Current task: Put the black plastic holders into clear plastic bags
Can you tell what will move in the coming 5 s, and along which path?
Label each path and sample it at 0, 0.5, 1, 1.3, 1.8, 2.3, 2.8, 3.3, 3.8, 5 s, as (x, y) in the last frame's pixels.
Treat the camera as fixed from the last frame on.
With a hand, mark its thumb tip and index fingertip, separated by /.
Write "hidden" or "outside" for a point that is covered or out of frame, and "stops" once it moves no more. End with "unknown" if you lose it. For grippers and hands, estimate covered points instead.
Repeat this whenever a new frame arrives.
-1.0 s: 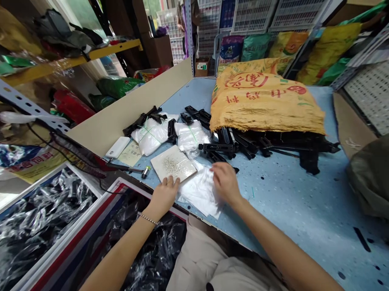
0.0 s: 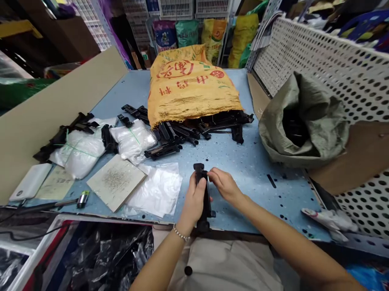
black plastic holder: (202, 196) (211, 201) (203, 196) stops
black plastic holder: (163, 150) (163, 150) (182, 182) (198, 192) (186, 187) (204, 199) stops
black plastic holder: hidden hidden hidden hidden hidden (191, 135) (201, 190) (183, 188) (190, 196) (193, 189)
black plastic holder: hidden hidden hidden hidden hidden hidden (177, 152) (177, 152) (166, 169) (176, 183)
left hand: (203, 180)/(202, 176) (210, 185)/(211, 185) (174, 174)/(179, 165) (196, 179)/(196, 173) (184, 175)/(184, 169) (192, 178)/(190, 168) (203, 178)/(198, 163) (179, 176)/(177, 168) (190, 188)/(190, 186) (179, 176)/(176, 166)
right hand: (211, 180)/(210, 186) (172, 160)/(170, 159) (191, 168)/(188, 182) (196, 166)/(198, 167) (192, 172)/(196, 178) (198, 141)/(195, 142) (204, 168)/(206, 165) (194, 190)/(202, 198) (170, 169)/(173, 165) (186, 205)/(193, 201)

